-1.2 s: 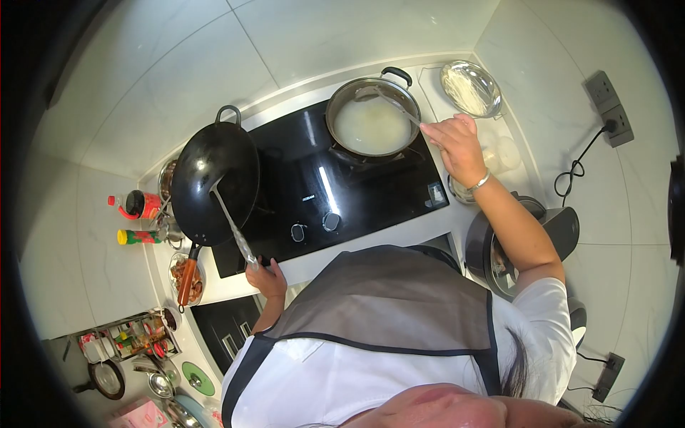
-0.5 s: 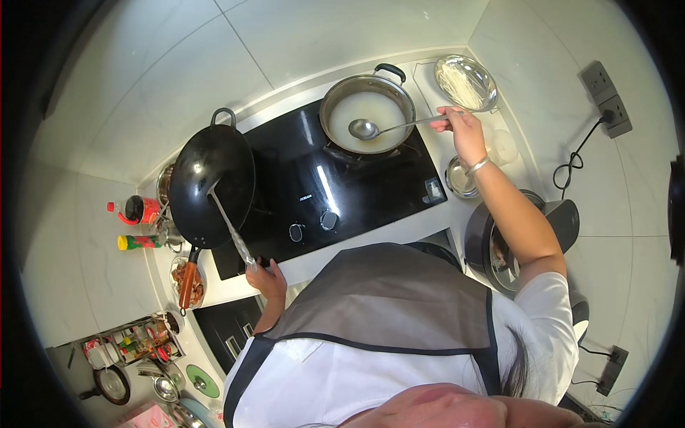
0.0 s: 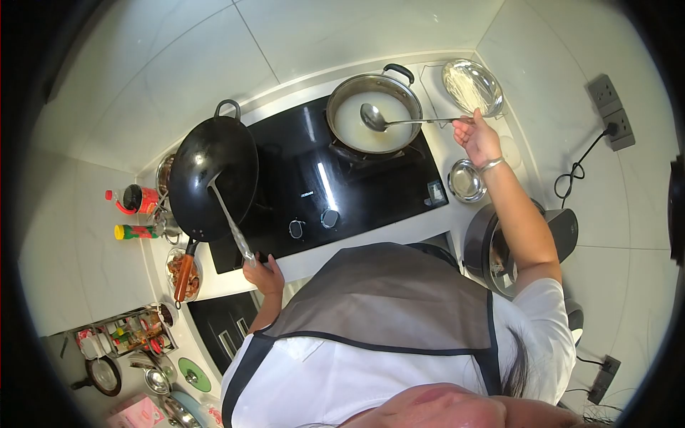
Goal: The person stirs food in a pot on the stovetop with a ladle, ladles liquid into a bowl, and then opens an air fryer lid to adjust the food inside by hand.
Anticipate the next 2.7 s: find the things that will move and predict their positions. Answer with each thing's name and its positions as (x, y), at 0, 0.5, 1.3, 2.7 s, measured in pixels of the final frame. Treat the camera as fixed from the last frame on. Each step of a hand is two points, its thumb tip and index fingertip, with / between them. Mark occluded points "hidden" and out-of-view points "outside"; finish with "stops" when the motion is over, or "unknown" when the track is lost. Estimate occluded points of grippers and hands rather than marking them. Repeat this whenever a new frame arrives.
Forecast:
steel ladle: (404, 122) (418, 122) (413, 122) (490, 178)
right hand: (476, 108)/(460, 118) (485, 125)/(472, 128) (484, 120)/(469, 120) (522, 173)/(522, 179)

